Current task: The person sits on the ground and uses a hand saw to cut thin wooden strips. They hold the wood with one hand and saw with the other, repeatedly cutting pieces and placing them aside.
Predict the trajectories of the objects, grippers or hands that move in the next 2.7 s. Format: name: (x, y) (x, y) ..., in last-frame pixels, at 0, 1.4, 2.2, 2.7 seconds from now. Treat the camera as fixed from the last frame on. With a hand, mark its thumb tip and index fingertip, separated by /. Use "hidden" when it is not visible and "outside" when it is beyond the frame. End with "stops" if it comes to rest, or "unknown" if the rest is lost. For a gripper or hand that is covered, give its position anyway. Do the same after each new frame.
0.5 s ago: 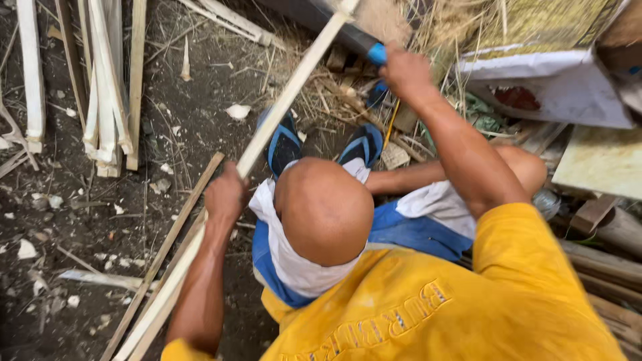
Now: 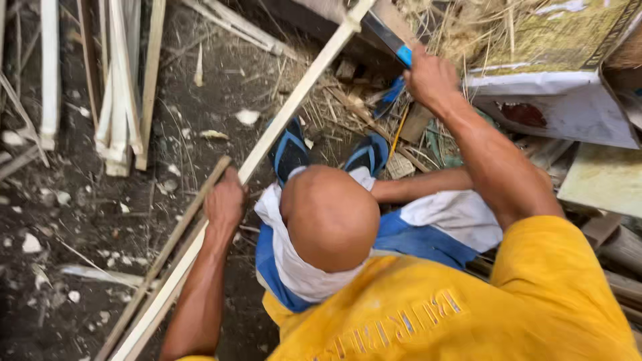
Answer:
blue-handled cutting blade: (391, 42) (411, 48) (390, 74) (408, 77)
long pale wooden strip: (247, 168) (236, 160) (247, 124) (247, 124)
shorter brown wooden strip: (166, 253) (166, 253) (329, 53) (324, 77)
left hand: (245, 184)/(229, 173) (240, 169)/(225, 164) (286, 89)/(282, 74) (309, 72)/(301, 82)
right hand: (398, 72)/(402, 69) (399, 73)/(410, 75) (379, 107)/(387, 110) (395, 118)/(408, 99)

